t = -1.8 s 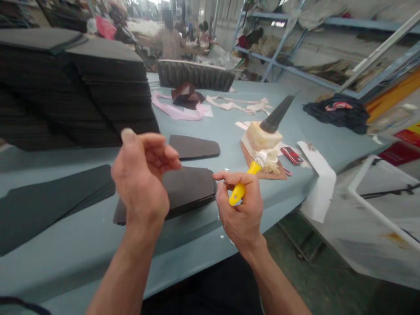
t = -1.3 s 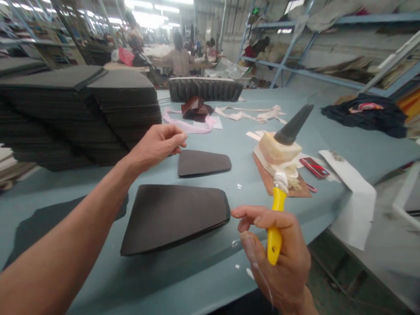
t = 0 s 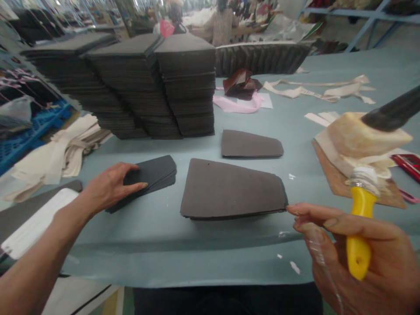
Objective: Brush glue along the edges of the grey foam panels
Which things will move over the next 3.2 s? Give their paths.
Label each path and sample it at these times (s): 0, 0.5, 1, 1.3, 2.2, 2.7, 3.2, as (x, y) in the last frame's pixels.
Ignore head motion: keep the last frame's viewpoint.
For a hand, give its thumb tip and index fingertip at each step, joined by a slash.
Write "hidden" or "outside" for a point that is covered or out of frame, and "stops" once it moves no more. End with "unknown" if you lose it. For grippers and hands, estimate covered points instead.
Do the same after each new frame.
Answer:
yellow-handled glue brush: (361, 217) (315, 209) (283, 212) (279, 218) (165, 168) (49, 141) hidden
dark grey tapered sheet: (139, 179) (133, 183) (127, 182) (116, 186) (64, 249) hidden hidden
left hand: (146, 182)/(139, 172) (143, 185)/(139, 173) (143, 191)/(145, 188) (134, 185)/(137, 185) (146, 220)/(144, 214) (91, 203)/(113, 190) (109, 184)/(116, 189)
right hand: (293, 220)/(310, 234) (262, 218)/(282, 221) (242, 220)/(254, 227) (239, 226)/(249, 236) (151, 187)/(150, 185) (72, 172)/(19, 193) unknown

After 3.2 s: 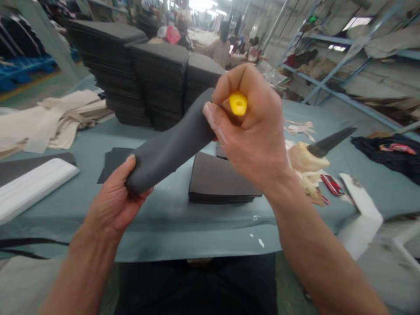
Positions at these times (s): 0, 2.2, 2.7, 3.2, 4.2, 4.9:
yellow-handled glue brush: (239, 103) (287, 178) (285, 179) (285, 180) (290, 180) (286, 183)
dark grey tapered sheet: (172, 147) (222, 173) (220, 173) (229, 177) stops
right hand: (211, 113)/(223, 117) (264, 180)/(275, 185) (263, 180)/(273, 185) (260, 182)/(273, 186) (268, 179)/(278, 186) (267, 183)/(276, 190)

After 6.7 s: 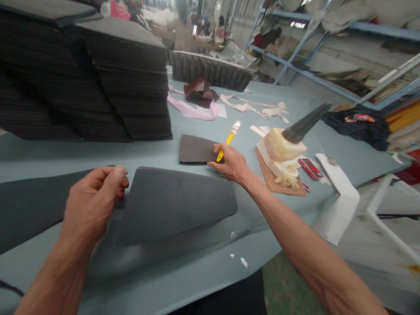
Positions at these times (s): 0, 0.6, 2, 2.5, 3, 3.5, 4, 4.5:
yellow-handled glue brush: (228, 142) (225, 142) (220, 142) (203, 144) (200, 144) (201, 147) (209, 149) (205, 148)
left hand: (126, 168)/(125, 180) (142, 154)/(140, 160) (179, 151)/(188, 151) (176, 154)/(188, 154) (173, 155)/(189, 154) (174, 155)/(189, 155) stops
right hand: (211, 163)/(214, 154) (209, 164)/(214, 154) (238, 124)/(221, 135) (201, 137)/(202, 144) (195, 139)/(201, 148) (196, 139)/(199, 147) (204, 142)/(207, 150) (200, 141)/(202, 148)

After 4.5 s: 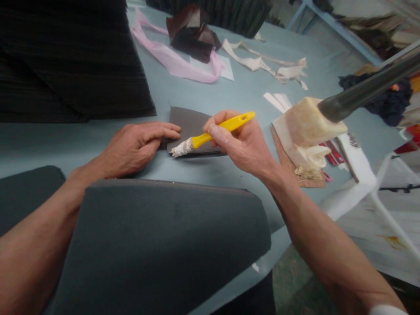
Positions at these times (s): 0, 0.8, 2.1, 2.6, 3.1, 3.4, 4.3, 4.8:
yellow-handled glue brush: (211, 135) (226, 134) (245, 135) (269, 138) (292, 136) (253, 136) (280, 136) (280, 134)
right hand: (203, 123)/(206, 135) (215, 125)/(219, 135) (237, 117)/(239, 135) (263, 119)/(262, 140) (286, 119)/(284, 139) (245, 116)/(247, 136) (279, 123)/(275, 138) (282, 120)/(276, 136)

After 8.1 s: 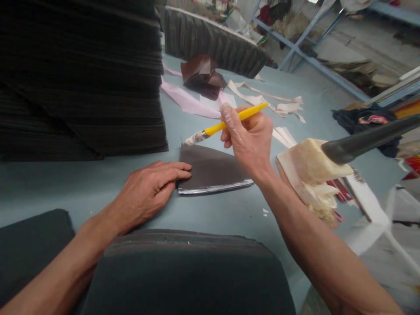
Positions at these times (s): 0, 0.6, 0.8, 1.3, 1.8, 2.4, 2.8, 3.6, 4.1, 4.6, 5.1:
yellow-handled glue brush: (224, 124) (210, 118) (208, 119) (211, 118) (215, 121) (231, 130) (260, 141) (266, 150) (274, 155) (277, 158) (286, 155)
right hand: (219, 99)/(223, 128) (200, 98)/(207, 125) (195, 100)/(202, 124) (197, 104)/(205, 124) (205, 108)/(211, 127) (222, 118)/(225, 133) (251, 128)/(252, 144) (263, 141)/(259, 152) (272, 147)/(268, 156) (277, 151)/(273, 158) (282, 146)/(278, 155)

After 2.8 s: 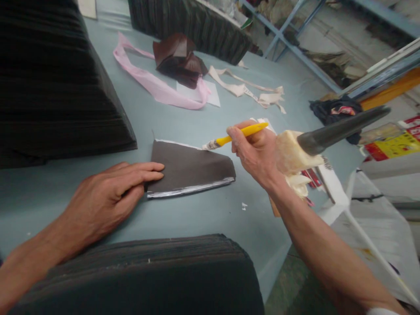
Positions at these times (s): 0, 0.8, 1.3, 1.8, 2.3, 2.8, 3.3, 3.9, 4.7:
yellow-handled glue brush: (235, 136) (241, 145) (250, 151) (254, 153) (262, 150) (201, 129) (172, 129) (196, 136) (238, 149)
right hand: (224, 123)/(228, 139) (238, 137)/(236, 147) (248, 143)/(245, 151) (253, 147)/(250, 153) (257, 141)/(255, 150) (190, 111)/(197, 130) (151, 113)/(170, 130) (181, 122)/(192, 136) (233, 139)/(233, 149)

